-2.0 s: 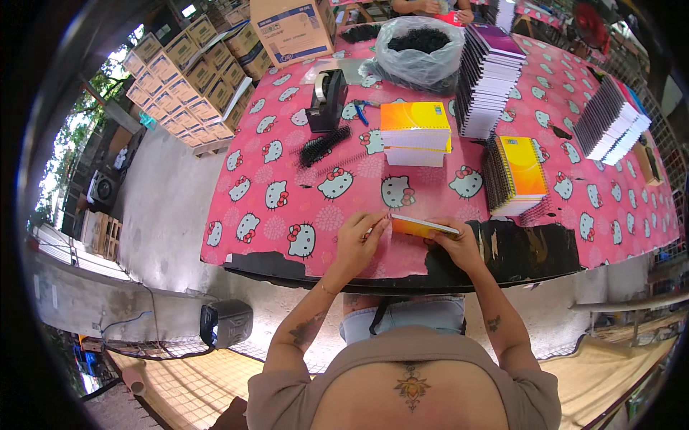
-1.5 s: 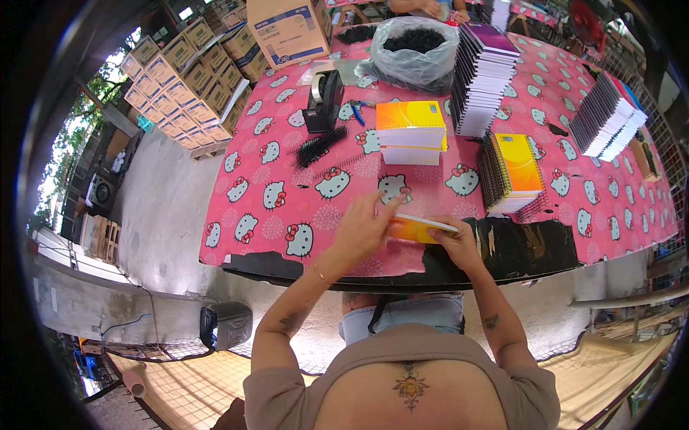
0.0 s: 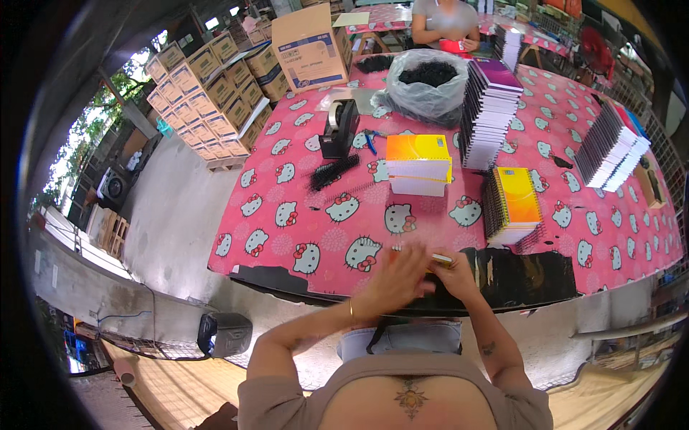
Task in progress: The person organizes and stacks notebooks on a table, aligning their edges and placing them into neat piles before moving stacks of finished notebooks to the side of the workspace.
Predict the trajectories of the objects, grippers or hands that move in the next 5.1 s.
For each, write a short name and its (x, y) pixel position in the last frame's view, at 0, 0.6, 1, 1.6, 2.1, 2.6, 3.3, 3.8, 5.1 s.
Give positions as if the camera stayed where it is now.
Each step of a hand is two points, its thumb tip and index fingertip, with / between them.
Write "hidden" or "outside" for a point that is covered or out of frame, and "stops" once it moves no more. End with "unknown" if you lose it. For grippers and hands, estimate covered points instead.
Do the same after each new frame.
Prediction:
yellow-orange notebook: (422, 259) (420, 264) (421, 259) (421, 266) (422, 265) (423, 267) (432, 267) (513, 191) (518, 194)
black spiral binding coil: hidden hidden hidden hidden (390, 256) (397, 260) (413, 262) (532, 195) (502, 196)
left hand: (429, 290)/(425, 250) (421, 272)/(423, 257) (442, 269)/(432, 228) (430, 276)/(433, 257) (431, 270)/(433, 256) (431, 269)/(431, 258) (426, 268)/(431, 259) (489, 199)/(501, 195) (404, 177)/(412, 159)
right hand: (425, 269)/(421, 257) (422, 271)/(422, 263) (425, 272)/(419, 261) (424, 274)/(424, 260) (436, 274)/(433, 262) (436, 276)/(434, 265) (445, 260)/(449, 255) (518, 225)/(536, 198) (451, 227)/(462, 205)

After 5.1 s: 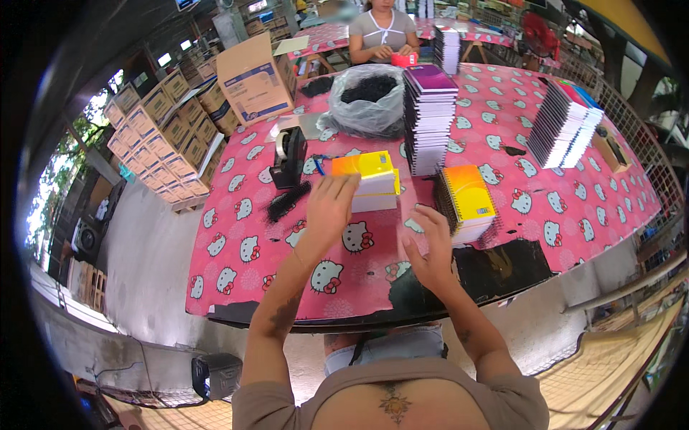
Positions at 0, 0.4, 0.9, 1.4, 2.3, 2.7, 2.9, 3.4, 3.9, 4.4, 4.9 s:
yellow-orange notebook: (358, 164) (387, 271) (385, 272) (384, 271) (387, 273) (385, 279) (388, 280) (391, 274) (385, 277) (386, 270) (380, 274)
black spiral binding coil: hidden (305, 213) (327, 289) (327, 282) (317, 267) (326, 271) (331, 271) (335, 256) (344, 265) (355, 266) (355, 271)
left hand: (351, 196)/(357, 178) (327, 212)/(322, 204) (343, 274)/(344, 267) (342, 272)/(340, 265) (364, 274)/(356, 249) (361, 276)/(356, 267) (364, 280)/(357, 272) (379, 304)/(360, 273) (379, 287)/(356, 248) (379, 280)/(373, 254) (391, 272)/(369, 233)
right hand: (403, 237)/(410, 215) (399, 277)/(399, 267) (395, 278)/(387, 266) (394, 277)/(386, 267) (394, 276)/(387, 266) (394, 281)/(387, 269) (396, 283)/(388, 273) (394, 278)/(387, 266) (387, 282)/(380, 269) (388, 276)/(381, 267) (385, 282)/(375, 272)

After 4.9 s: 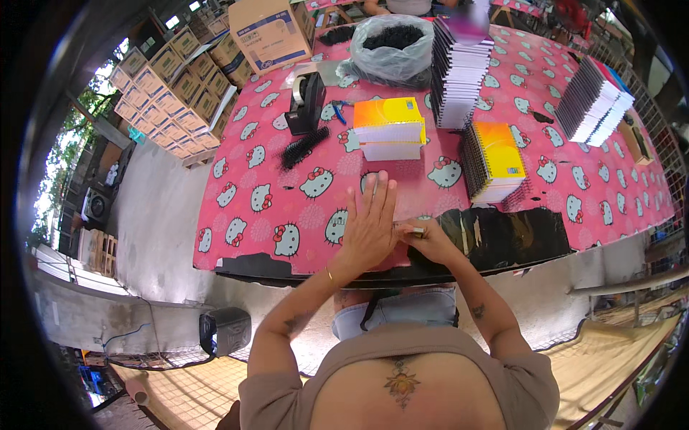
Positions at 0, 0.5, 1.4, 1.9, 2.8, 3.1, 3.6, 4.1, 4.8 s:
yellow-orange notebook: (396, 229) (387, 232) (403, 226) (500, 145) stops
yellow-orange notebook: (386, 112) (386, 112) (386, 112) (386, 112) (417, 225) (405, 230) stops
black spiral binding coil: (371, 224) (374, 225) (391, 221) (481, 150) (480, 150) (480, 150) (480, 150) hidden hidden
black spiral binding coil: hidden hidden hidden hidden hidden hidden (311, 175) (344, 231) (342, 220)
left hand: (409, 227)/(389, 184) (413, 252)/(405, 219) (398, 232)/(394, 218) (397, 183)/(401, 171) (402, 224)/(412, 211) (319, 138)/(311, 128) (330, 178)/(332, 165) (360, 223)/(359, 216) (371, 229)/(368, 213)
right hand: (401, 238)/(392, 226) (399, 237)/(393, 228) (417, 221)/(423, 208) (515, 143)/(520, 121) (419, 224)/(425, 199) (412, 233)/(416, 217) (406, 231)/(403, 220) (409, 229)/(403, 217) (407, 233)/(402, 223)

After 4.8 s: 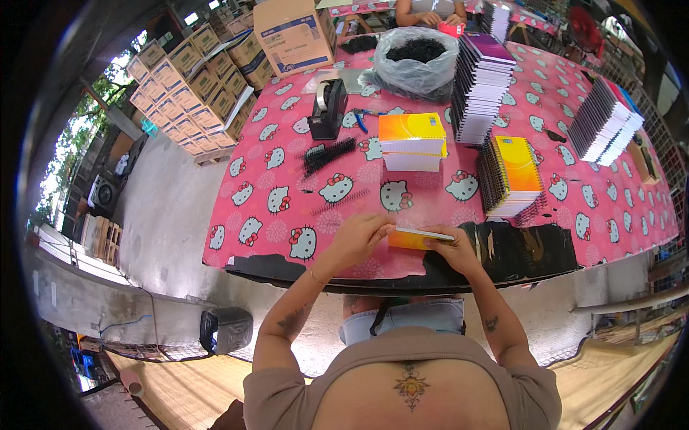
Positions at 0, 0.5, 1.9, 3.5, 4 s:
yellow-orange notebook: (420, 238) (417, 235) (406, 239) (519, 145) (517, 162)
black spiral binding coil: (364, 226) (351, 209) (384, 232) (500, 149) (501, 164)
left hand: (392, 236)/(390, 221) (400, 237)/(385, 199) (424, 267)/(414, 225) (496, 166)/(507, 159) (463, 155)/(470, 137)
right hand: (425, 243)/(421, 232) (419, 237)/(415, 224) (412, 253)/(407, 241) (530, 194)/(544, 173) (548, 204)/(562, 184)

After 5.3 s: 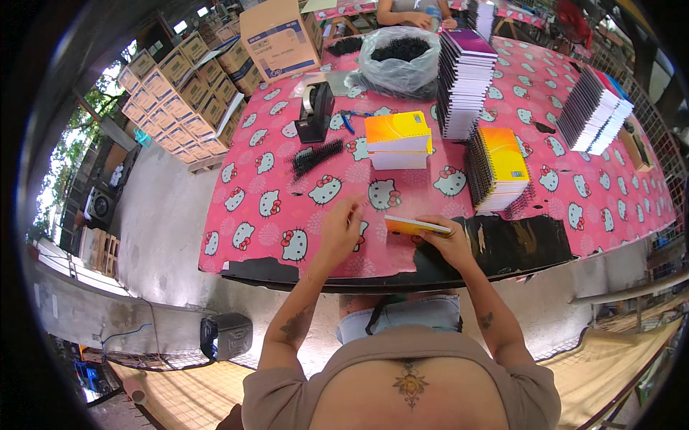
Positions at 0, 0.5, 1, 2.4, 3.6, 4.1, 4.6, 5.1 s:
yellow-orange notebook: (417, 227) (418, 226) (417, 232) (411, 226) (398, 229) (393, 231) (400, 232) (399, 233)
black spiral binding coil: (347, 218) (359, 225) (362, 225) hidden (380, 224) (386, 225) (381, 226) (381, 224)
left hand: (364, 214)/(362, 205) (377, 219)/(376, 217) (390, 230)/(395, 207) (425, 258)/(417, 219) (414, 255)/(397, 216) (421, 268)/(412, 230) (412, 235)/(412, 223) (415, 236)/(414, 223)
right hand: (422, 233)/(418, 222) (422, 232)/(418, 223) (427, 236)/(426, 229) (422, 226)/(420, 222) (401, 239)/(396, 227) (405, 239)/(399, 227) (424, 237)/(421, 222) (425, 230)/(423, 226)

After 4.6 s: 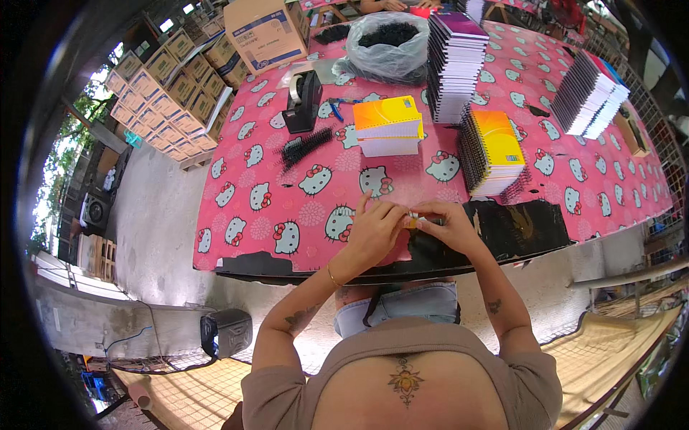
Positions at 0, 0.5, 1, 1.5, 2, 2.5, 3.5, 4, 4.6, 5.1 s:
yellow-orange notebook: (394, 220) (393, 222) (409, 201) (500, 140) (494, 134) (499, 136) stops
yellow-orange notebook: (386, 113) (386, 113) (386, 113) (386, 113) (384, 113) (412, 217) (406, 210) stops
black spiral binding coil: (375, 215) (374, 213) (403, 190) (482, 142) (475, 137) (482, 140) stops
left hand: (406, 223)/(406, 210) (410, 224)/(408, 211) (406, 207)/(403, 192) (397, 174)/(398, 164) (377, 133)/(383, 121) (350, 147)/(345, 138) (321, 183)/(321, 170) (315, 169)/(316, 160) (333, 165)/(324, 156) (340, 155)/(339, 145)
right hand: (418, 225)/(415, 210) (419, 217)/(417, 214) (417, 219)/(427, 190) (510, 136)/(514, 123) (494, 137)/(503, 111) (419, 217)/(428, 197) (412, 216)/(409, 204) stops

